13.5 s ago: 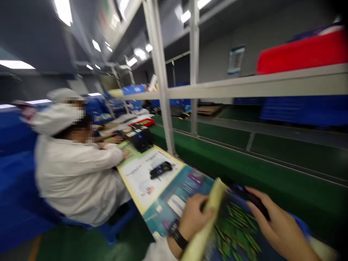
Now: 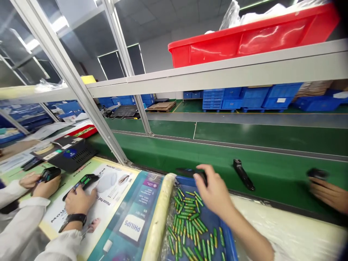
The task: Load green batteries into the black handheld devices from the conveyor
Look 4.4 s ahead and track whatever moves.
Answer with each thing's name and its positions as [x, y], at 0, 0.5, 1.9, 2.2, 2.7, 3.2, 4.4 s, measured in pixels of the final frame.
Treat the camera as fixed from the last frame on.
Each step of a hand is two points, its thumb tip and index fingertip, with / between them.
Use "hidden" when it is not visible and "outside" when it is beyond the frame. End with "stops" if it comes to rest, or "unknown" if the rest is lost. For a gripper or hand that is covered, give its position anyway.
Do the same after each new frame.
black handheld device: [192, 175] [230, 167] [282, 179] stops
black handheld device: hidden [94, 184] [259, 179] [274, 183] [279, 187] stops
black handheld device: hidden hidden [154, 174] [154, 174] [157, 178] [193, 186] [210, 168]
left hand: [95, 185]/[84, 187] [90, 194]/[91, 193] [153, 183]/[151, 179] [153, 183]/[151, 179] [154, 186]/[155, 181] [152, 186]/[152, 178] unknown
right hand: [198, 174]/[197, 169] [227, 165]/[232, 161] [268, 187]/[267, 187] [273, 189]/[275, 189] [208, 196]/[205, 177] [191, 202]/[187, 184] [221, 169]/[213, 177]

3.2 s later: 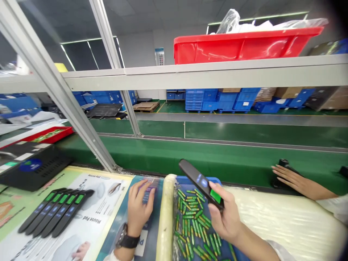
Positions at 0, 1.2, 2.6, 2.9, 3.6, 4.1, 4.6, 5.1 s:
black handheld device: [201, 184] [225, 165] outside stops
black handheld device: hidden hidden [209, 169] [236, 165] [275, 178] stops
black handheld device: hidden hidden hidden hidden [177, 209] [192, 186] [220, 164] [200, 171]
black handheld device: hidden hidden hidden hidden hidden hidden [48, 213] [124, 183]
right hand: [200, 200]/[194, 183] [225, 164]/[216, 173] [207, 174]/[207, 168] [231, 159]/[234, 161] [192, 218]/[180, 204] [195, 192]/[191, 180] [225, 161]/[224, 156] [200, 181]/[197, 172]

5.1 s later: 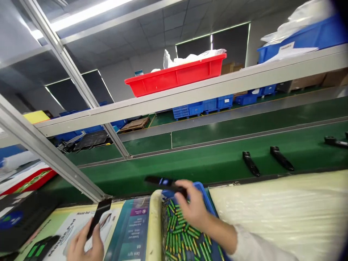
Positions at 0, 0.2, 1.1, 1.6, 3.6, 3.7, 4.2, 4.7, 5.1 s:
black handheld device: [166, 185] [168, 191] [210, 170] [248, 186] [248, 186] [248, 186] [248, 186] [248, 186] hidden
black handheld device: [98, 217] [116, 202] [137, 196] [155, 206] [217, 191] stops
left hand: [98, 231]/[89, 219] [119, 208]/[112, 200] [133, 209]/[128, 198] [151, 218]/[155, 209] unknown
right hand: [177, 193]/[175, 185] [175, 202]/[169, 194] [209, 164]/[214, 157] [163, 226]/[156, 202] outside outside outside/[153, 234] outside/[134, 253] outside/[135, 251]

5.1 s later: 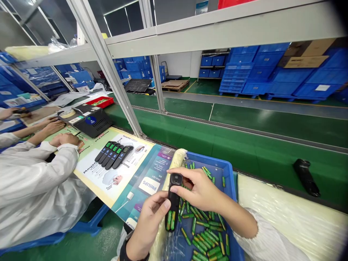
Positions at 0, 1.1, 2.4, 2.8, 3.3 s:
black handheld device: [174, 202] [192, 153] [263, 148] stops
black handheld device: [122, 157] [123, 154] [177, 160] [207, 142] [232, 147]
black handheld device: [114, 157] [114, 157] [114, 157] [117, 153] [128, 152]
left hand: [168, 200]/[172, 193] [127, 158]/[122, 152] [155, 168]/[159, 160] [125, 155]/[118, 151] [131, 155]/[130, 151]
right hand: [171, 189]/[167, 176] [198, 156]/[194, 151] [189, 162]/[182, 155] [208, 143]/[208, 143] [224, 143]/[233, 138]

